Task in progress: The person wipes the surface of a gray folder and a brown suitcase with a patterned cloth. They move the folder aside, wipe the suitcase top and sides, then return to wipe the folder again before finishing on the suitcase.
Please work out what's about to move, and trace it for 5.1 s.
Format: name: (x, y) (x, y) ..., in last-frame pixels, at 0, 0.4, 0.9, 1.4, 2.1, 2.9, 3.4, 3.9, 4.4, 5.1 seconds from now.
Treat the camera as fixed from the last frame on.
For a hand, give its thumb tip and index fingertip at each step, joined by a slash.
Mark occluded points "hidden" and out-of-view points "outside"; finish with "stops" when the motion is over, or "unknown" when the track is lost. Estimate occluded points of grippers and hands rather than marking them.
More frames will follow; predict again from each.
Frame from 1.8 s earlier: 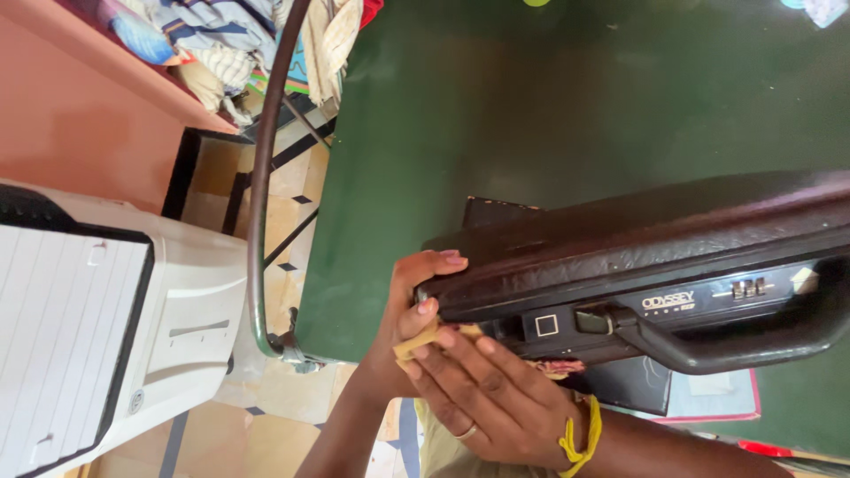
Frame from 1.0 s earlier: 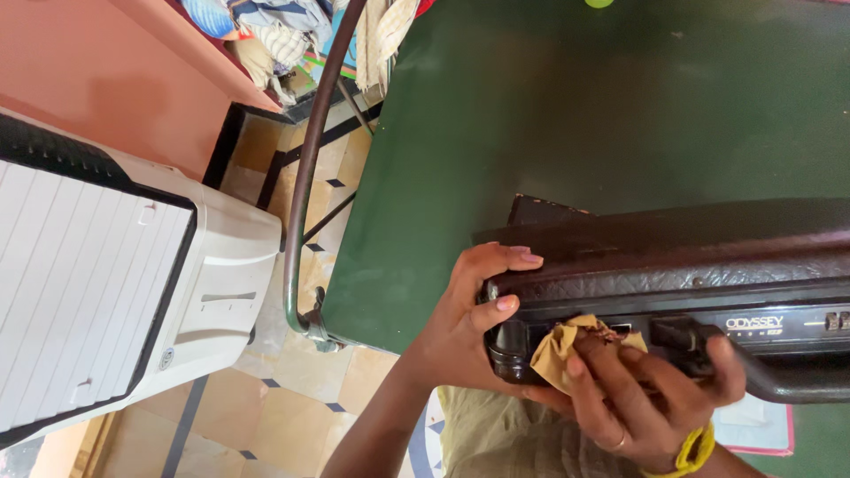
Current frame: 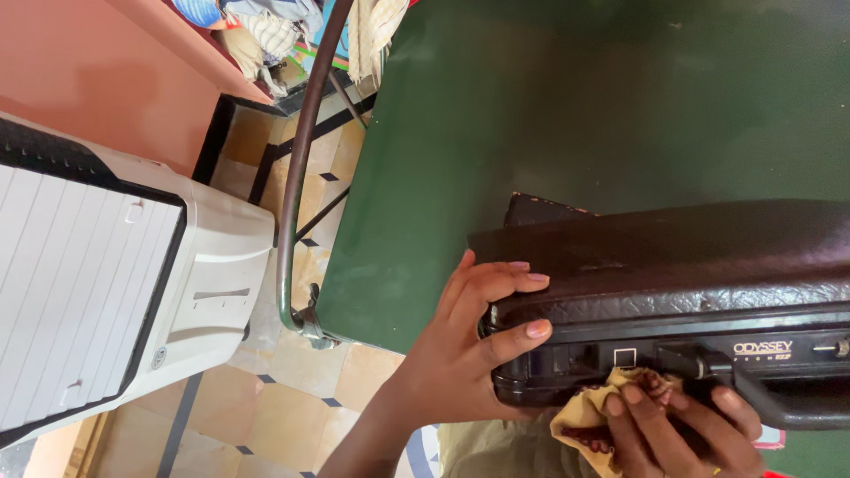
brown hard-shell suitcase: (784, 305) (782, 304) (786, 301) (788, 304) (791, 308) (791, 314) (790, 310) (798, 317) (813, 321) (843, 322)
yellow cloth with maroon pattern: (608, 414) (592, 397) (597, 387) (598, 401) (574, 414) (565, 445) (609, 409) (565, 407) outside (585, 381)
left hand: (558, 412)/(550, 326) (555, 414)/(547, 323) (550, 402)/(551, 326) (552, 411)/(546, 323) (563, 414)/(578, 354) (553, 408)/(568, 335) (555, 413)/(561, 329) (557, 403)/(577, 332) (552, 413)/(575, 333) (561, 400)/(550, 341)
right hand: (607, 397)/(607, 398) (583, 384)/(578, 374) (590, 381)/(594, 339) (565, 403)/(592, 368) (565, 408)/(587, 373) (561, 390)/(561, 379) (569, 428)/(595, 426) (546, 412)/(577, 407) (609, 427)/(618, 414) (566, 410)/(559, 375)

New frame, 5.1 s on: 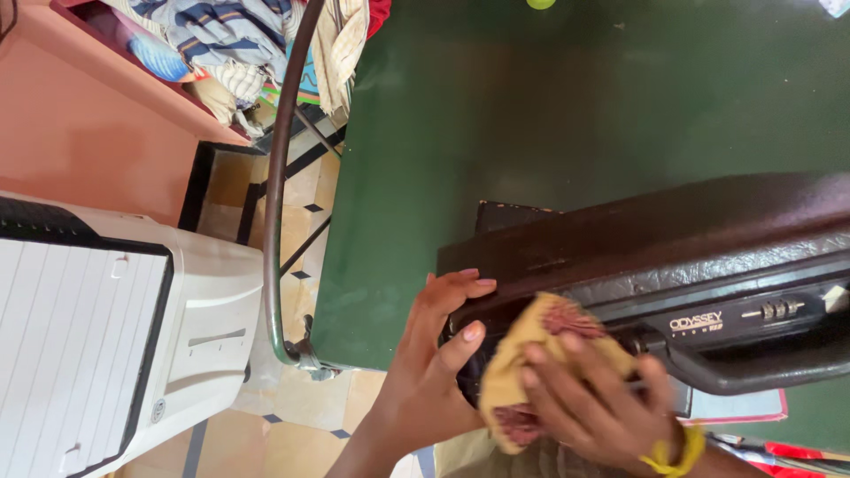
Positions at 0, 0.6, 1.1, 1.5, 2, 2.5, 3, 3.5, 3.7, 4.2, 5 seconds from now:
brown hard-shell suitcase: (741, 276) (795, 294) (759, 258) (740, 273) (744, 300) (770, 293) (769, 293) (776, 292) (774, 291) (778, 290) (781, 296)
yellow cloth with maroon pattern: (547, 365) (653, 350) (625, 315) (735, 321) (755, 216) (618, 327) (800, 322) (797, 312) (659, 343) (792, 309) (599, 360)
left hand: (522, 385)/(486, 325) (542, 400)/(501, 329) (551, 383)/(576, 280) (541, 381)/(572, 273) (551, 398)/(649, 330) (552, 397)/(647, 327) (556, 402)/(651, 330) (565, 402)/(659, 332) (568, 394)/(655, 322) (574, 399)/(663, 329) (578, 396)/(664, 335)
right hand: (533, 395)/(521, 362) (635, 381)/(643, 349) (623, 328)/(631, 302) (746, 280)/(757, 298) (739, 248)/(778, 213) (585, 353)/(609, 322) (776, 337)/(790, 323) (740, 362)/(780, 325) (620, 412)/(663, 344) (722, 348)/(762, 287) (565, 366)/(576, 373)

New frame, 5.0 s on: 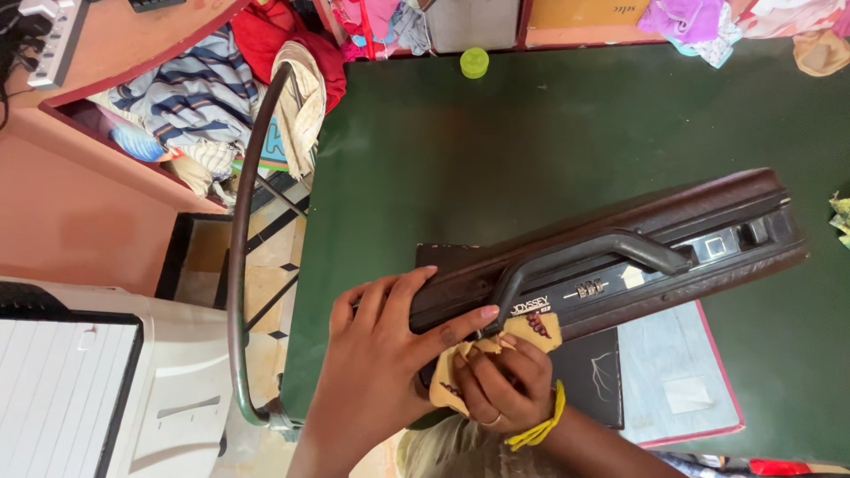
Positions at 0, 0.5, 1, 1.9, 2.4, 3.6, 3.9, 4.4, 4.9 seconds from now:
brown hard-shell suitcase: (578, 278) (571, 281) (531, 294) (486, 312) (482, 319) (490, 330) (494, 329) (490, 336) (501, 331)
yellow cloth with maroon pattern: (491, 353) (653, 291) (643, 289) (622, 288) (702, 269) (632, 375) (700, 360) (652, 328) (742, 347)
left hand: (453, 371)/(493, 308) (442, 380)/(485, 302) (466, 377)/(495, 287) (523, 361)/(567, 259) (515, 367)/(564, 287) (525, 394)/(584, 319) (528, 388)/(588, 316) (522, 390)/(579, 320) (527, 387)/(585, 314)
right hand: (467, 361)/(470, 363) (620, 319)/(640, 296) (628, 290)/(644, 284) (619, 292)/(636, 268) (663, 323)/(697, 240) (638, 365)/(652, 357) (705, 353)/(743, 338) (598, 361)/(622, 306) (702, 348)/(695, 301)

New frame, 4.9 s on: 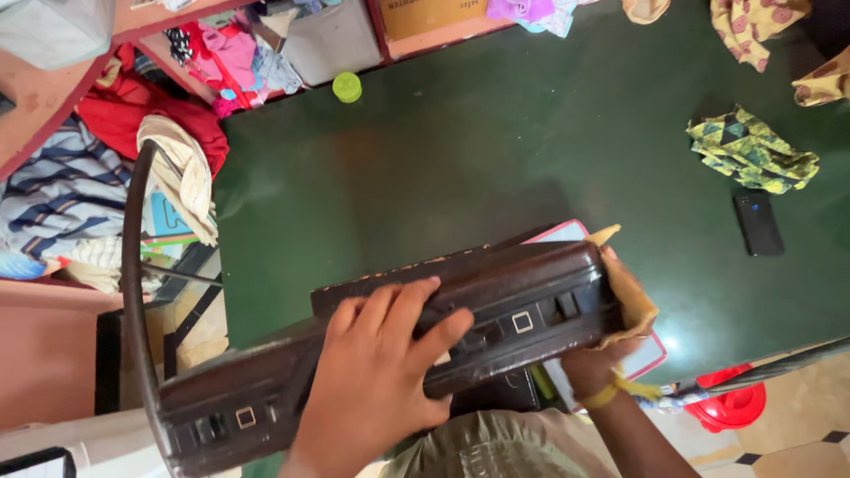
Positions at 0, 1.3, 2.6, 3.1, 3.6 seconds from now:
brown hard-shell suitcase: (392, 352) (380, 303) (390, 299) (388, 320) (402, 384)
yellow cloth with maroon pattern: (627, 295) (455, 315) (522, 318) (545, 269) (573, 361)
left hand: (435, 395)/(459, 315) (446, 258)/(426, 238) (474, 295)/(434, 222) (478, 361)/(445, 271) (450, 457)/(485, 426)
right hand: (593, 307)/(583, 261) (414, 340)/(414, 340) (512, 263)/(473, 304) (536, 290)/(540, 253) (544, 416)/(520, 371)

